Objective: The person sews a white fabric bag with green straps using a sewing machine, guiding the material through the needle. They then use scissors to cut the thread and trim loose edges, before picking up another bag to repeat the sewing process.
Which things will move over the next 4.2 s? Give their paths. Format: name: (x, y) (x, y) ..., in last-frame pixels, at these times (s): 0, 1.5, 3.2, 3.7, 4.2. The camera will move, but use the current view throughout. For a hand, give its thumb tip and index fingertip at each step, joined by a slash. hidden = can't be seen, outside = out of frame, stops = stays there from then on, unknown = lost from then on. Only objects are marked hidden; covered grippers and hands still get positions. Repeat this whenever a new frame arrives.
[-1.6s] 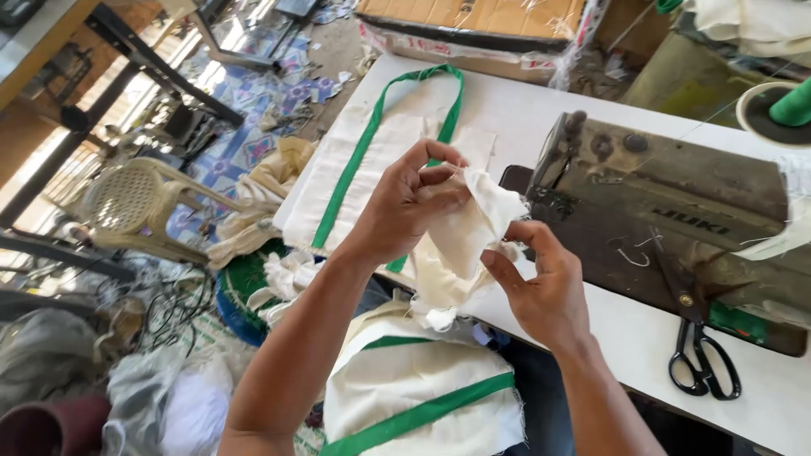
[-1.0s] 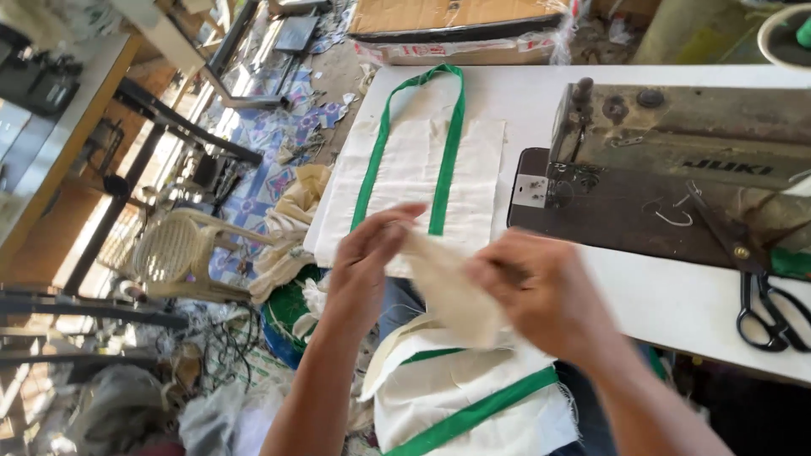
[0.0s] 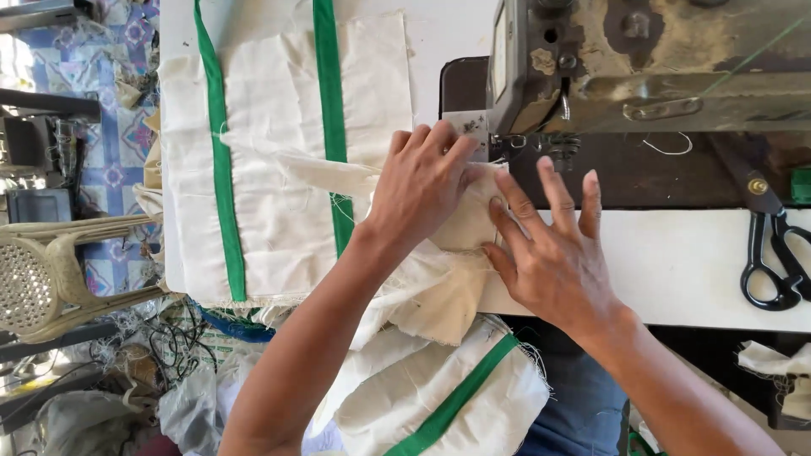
plain white fabric piece: (431, 247) (418, 232) (424, 220) (419, 224) (418, 225)
left hand: (480, 169)/(467, 152) (486, 212)/(493, 169) (482, 201)/(497, 166) stops
right hand: (484, 241)/(497, 208) (482, 228)/(497, 173) (589, 202)/(618, 167) unknown

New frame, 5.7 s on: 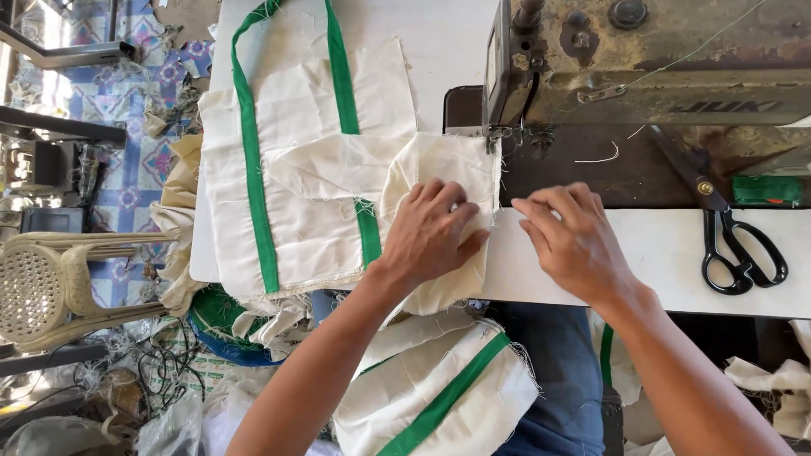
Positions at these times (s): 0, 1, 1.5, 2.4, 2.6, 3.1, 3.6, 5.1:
plain white fabric piece: (424, 203) (429, 203) (429, 201) (427, 217) (427, 208) (417, 206) (422, 183) (414, 174)
left hand: (480, 236)/(476, 212) (477, 203)/(467, 204) (478, 220)/(472, 212) (481, 229)/(492, 196) (473, 233)/(489, 196) (467, 238)/(490, 198) (471, 211)/(491, 171) (474, 193)/(480, 185)
right hand: (525, 222)/(520, 208) (485, 265)/(498, 247) (646, 339)/(652, 324) (497, 212)/(494, 205) (502, 212)/(494, 194) (496, 231)/(487, 196) (499, 201)/(492, 164) (480, 242)/(495, 213)

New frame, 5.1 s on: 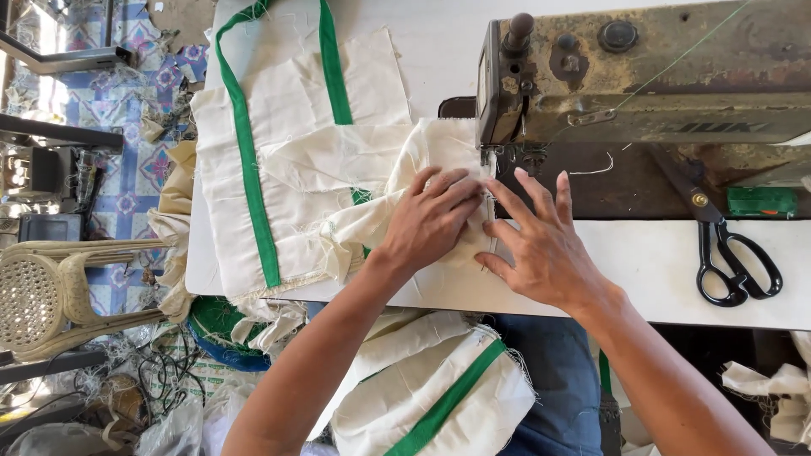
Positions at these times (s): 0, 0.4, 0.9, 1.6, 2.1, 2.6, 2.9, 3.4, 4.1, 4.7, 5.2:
plain white fabric piece: (405, 193) (404, 189) (402, 191) (398, 179) (399, 175) (403, 171) (402, 170) (403, 162) stops
left hand: (465, 211)/(471, 204) (463, 210)/(472, 195) (460, 213)/(476, 191) (461, 197)/(479, 174) (469, 197)/(481, 192) (470, 190)/(473, 188) (465, 192)/(473, 186) (470, 201)/(481, 189) (469, 214)/(477, 185) (461, 203)/(479, 168) (463, 203)/(479, 166)
right hand: (472, 261)/(487, 231) (471, 260)/(489, 230) (471, 261)/(487, 230) (473, 248)/(486, 214) (478, 243)/(491, 211) (475, 243)/(488, 210) (475, 244)/(487, 209) (474, 238)/(486, 203) (473, 235)/(485, 199) (482, 225)/(486, 188) (487, 222)/(486, 182)

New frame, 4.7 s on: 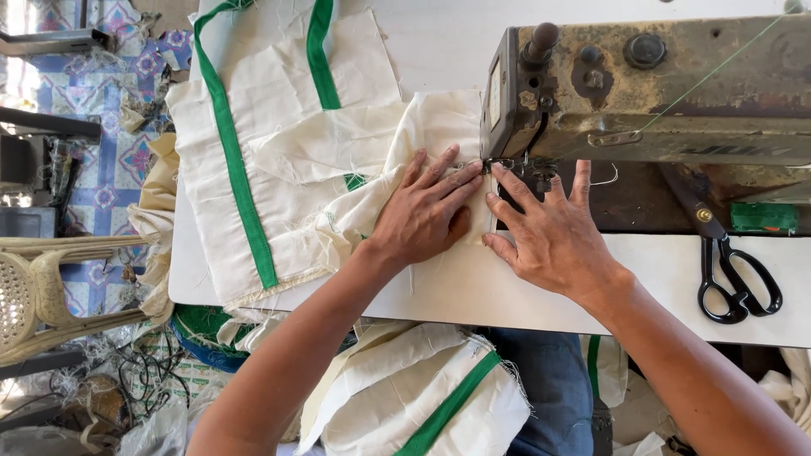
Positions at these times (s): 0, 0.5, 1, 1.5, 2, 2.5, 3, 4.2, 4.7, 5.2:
plain white fabric piece: (403, 165) (401, 167) (393, 172) (389, 170) (387, 163) (391, 160) (406, 167) (411, 155) (409, 141) (409, 130)
left hand: (464, 211)/(484, 176) (466, 211)/(484, 173) (477, 242)/(482, 211) (477, 240)/(482, 207) (456, 197)/(456, 213) (445, 182)/(461, 191) (464, 223)/(458, 230) (452, 262)/(484, 223) (456, 248)/(484, 208) (458, 228)/(479, 192)
right hand: (486, 236)/(491, 197) (491, 233)/(491, 191) (482, 241)/(487, 217) (490, 224)/(490, 213) (496, 213)/(495, 202) (493, 214)/(493, 200) (489, 227)/(488, 225) (497, 283)/(487, 228) (495, 267)/(484, 208) (547, 281)/(546, 209)

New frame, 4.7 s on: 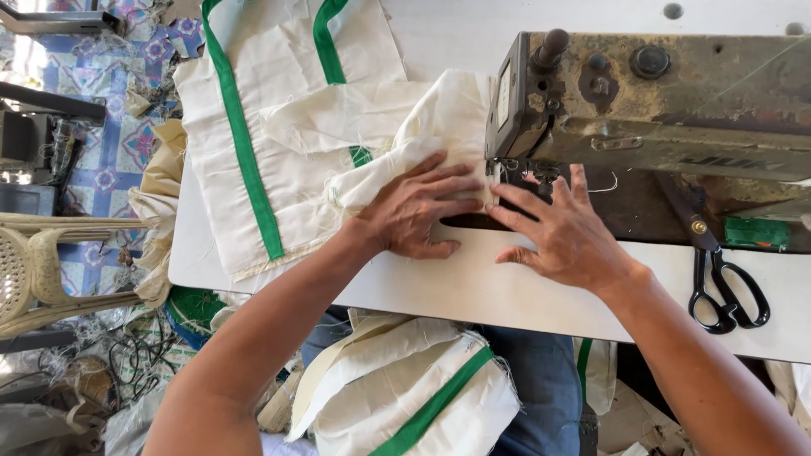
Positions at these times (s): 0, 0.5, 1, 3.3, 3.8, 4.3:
plain white fabric piece: (418, 137) (418, 126) (420, 123) (418, 104) (420, 99) (410, 107)
white bag panel with green strap: (294, 127) (294, 127) (294, 127) (294, 127) (294, 127) (308, 104)
left hand: (457, 245)/(487, 207) (460, 224)/(483, 191) (460, 220)/(481, 190) (485, 150)/(499, 109) (484, 148)/(494, 119) (466, 71)/(451, 93)
right hand: (494, 264)/(488, 206) (545, 280)/(548, 210) (740, 277)/outside unknown

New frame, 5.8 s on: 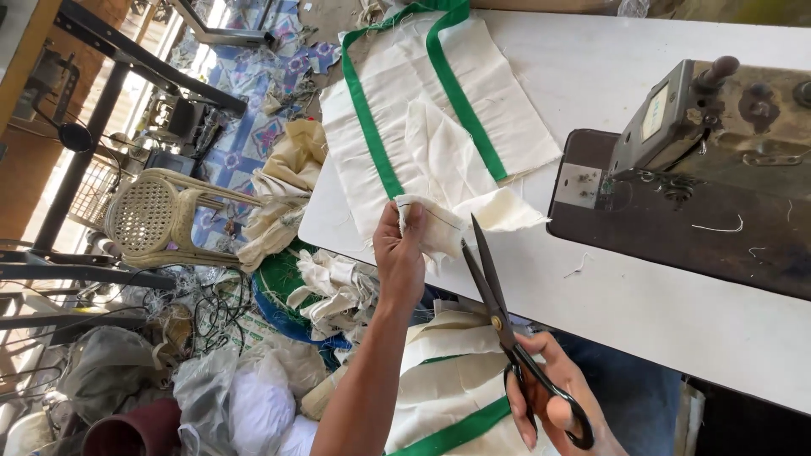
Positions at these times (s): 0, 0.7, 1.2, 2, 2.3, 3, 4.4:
plain white fabric piece: (454, 190) (468, 232) (470, 243) (480, 227) (460, 223) (479, 216) (467, 229)
black tailor's scissors: (504, 332) (589, 352) outside (676, 361) (556, 366) (550, 322) (619, 357)
left hand: (417, 206)/(422, 208) (404, 271)/(414, 267) (449, 153)/(405, 115) (475, 149)/(475, 145) (468, 137)/(476, 140) (454, 186)/(475, 186) (178, 252)/(200, 258)
right hand: (559, 397)/(513, 347) (578, 424)/(597, 354) (772, 393)/outside (700, 412)/(702, 377) (620, 430)/(563, 358) (598, 421)/(563, 317) (627, 443)/(630, 370)

